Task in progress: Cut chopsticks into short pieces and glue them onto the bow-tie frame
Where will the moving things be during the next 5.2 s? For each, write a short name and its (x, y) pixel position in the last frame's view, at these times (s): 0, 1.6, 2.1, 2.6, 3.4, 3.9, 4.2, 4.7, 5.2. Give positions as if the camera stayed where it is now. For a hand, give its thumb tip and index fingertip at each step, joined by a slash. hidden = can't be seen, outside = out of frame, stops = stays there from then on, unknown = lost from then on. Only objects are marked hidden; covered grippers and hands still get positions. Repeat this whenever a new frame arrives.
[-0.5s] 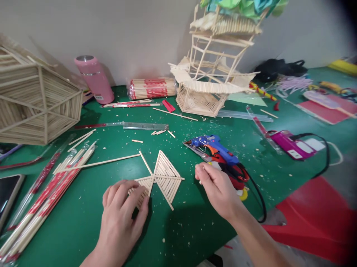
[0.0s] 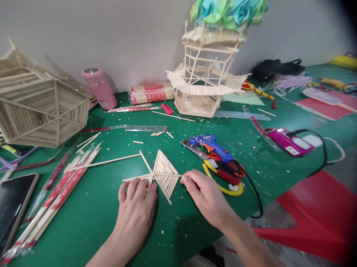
left hand: (153, 191)/(158, 187) (146, 175)/(153, 171) (135, 233)/(127, 250) unknown
right hand: (184, 177)/(185, 189) (180, 177)/(181, 189) (180, 178)/(181, 189) (182, 168)/(178, 167) (162, 161)/(163, 166) (193, 154)/(191, 151) (192, 166)/(187, 162) (193, 161)/(191, 152) (193, 156)/(188, 155)

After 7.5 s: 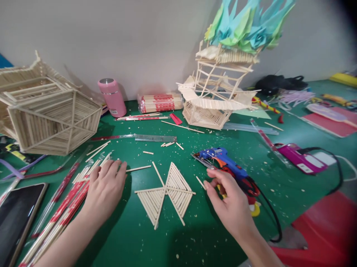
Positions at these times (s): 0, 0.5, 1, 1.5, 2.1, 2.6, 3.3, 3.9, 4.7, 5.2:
long wooden chopstick: (128, 171) (119, 185) (126, 206) (128, 199) (130, 188) (126, 194) (130, 193) (131, 195) stops
tiny chopstick piece: (201, 179) (205, 182) (208, 185) stops
left hand: (124, 175)/(129, 168) (127, 187)/(135, 180) (142, 207)/(150, 198) (141, 204)/(148, 196) (159, 192)/(162, 194) (157, 200)/(161, 195) (158, 202)/(161, 195) (158, 203)/(162, 194) (157, 202)/(161, 194) (162, 200)/(163, 196)
right hand: (208, 183)/(207, 173) (204, 188)/(200, 182) (181, 194)/(174, 189) (175, 195)/(170, 194) (176, 192)/(171, 189) (176, 192)/(172, 189) (175, 193)/(171, 190) (176, 194)/(173, 194) (173, 192)/(171, 195) (173, 192)/(172, 196)

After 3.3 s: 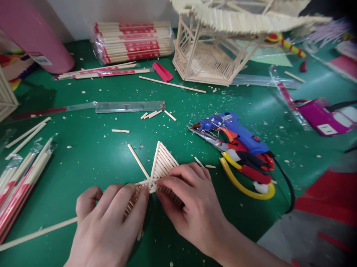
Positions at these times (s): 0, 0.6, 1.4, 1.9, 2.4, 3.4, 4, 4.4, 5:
long wooden chopstick: (71, 221) (68, 231) (67, 229) (70, 234) (65, 243) hidden hidden hidden hidden
blue hot glue gun: (231, 128) (231, 128) (231, 128) (231, 128) (231, 128) (234, 129) (256, 102) (253, 99) (253, 99)
red and yellow scissors: (243, 163) (243, 163) (243, 163) (243, 163) (243, 163) (243, 163) (243, 163) (236, 159) (286, 168)
left hand: (136, 209)/(143, 191) (137, 211)/(144, 190) (136, 207)/(144, 190) (143, 203)/(147, 193) (145, 201)/(147, 194) (114, 253)/(134, 243) (107, 257)/(122, 247) outside outside
right hand: (163, 190)/(158, 186) (165, 190)/(161, 191) (161, 189)/(158, 192) (160, 190)/(160, 194) (161, 190)/(161, 195) (265, 154)/(260, 141) (281, 119)/(280, 109) (244, 169)/(241, 149) (275, 166)/(257, 154)

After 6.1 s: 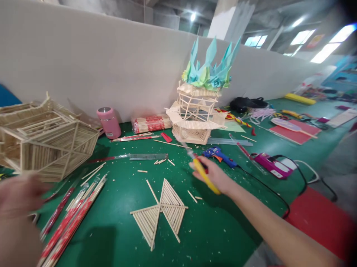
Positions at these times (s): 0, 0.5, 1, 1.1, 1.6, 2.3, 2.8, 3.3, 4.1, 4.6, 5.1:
long wooden chopstick: (112, 223) (124, 211) (134, 201) (134, 202) (133, 208) (134, 207) (136, 212) (135, 212) (135, 213) (126, 220) (124, 221)
red and yellow scissors: (202, 168) (226, 193) (188, 217) (188, 218) (187, 219) (190, 230) (191, 236) (190, 236) (190, 236) (193, 230) (189, 231)
right hand: (193, 174)/(193, 165) (215, 197)/(215, 182) (184, 232)/(183, 208) (183, 235)/(182, 209) (182, 238)/(183, 212) (188, 247)/(182, 217) (181, 248)/(187, 235) (180, 245)/(185, 230) (183, 246)/(186, 216) (187, 241)/(183, 212) (188, 245)/(179, 219)

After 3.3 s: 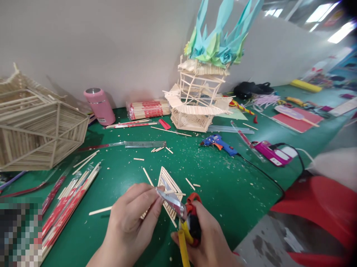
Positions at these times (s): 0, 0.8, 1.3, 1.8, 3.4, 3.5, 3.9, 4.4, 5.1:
long wooden chopstick: (128, 204) (128, 204) (117, 213) (114, 215) (130, 216) (124, 219) (128, 217) stops
red and yellow scissors: (187, 222) (188, 222) (190, 216) (186, 216) hidden hidden (191, 221) stops
left hand: (157, 195)/(167, 199) (158, 193)/(168, 199) (150, 197)/(162, 203) (149, 195)/(161, 202) (161, 199)/(165, 211) (160, 196)/(164, 210) (159, 197)/(164, 209) (162, 199)/(168, 211) (163, 196)/(166, 211)
right hand: (177, 231)/(183, 217) (180, 231)/(183, 203) (184, 225)/(180, 199) (185, 230)/(177, 205) unknown

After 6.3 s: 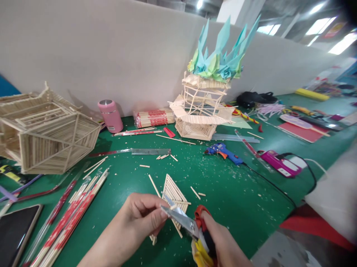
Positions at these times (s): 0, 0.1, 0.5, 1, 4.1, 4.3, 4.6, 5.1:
long wooden chopstick: (142, 217) (142, 219) (143, 221) (144, 216) hidden outside (110, 195) (114, 198)
red and yellow scissors: (200, 237) (201, 237) (204, 235) (204, 228) (221, 187) stops
left hand: (175, 209)/(179, 226) (175, 204)/(177, 218) (173, 214)/(176, 236) (170, 206)/(174, 210) unknown

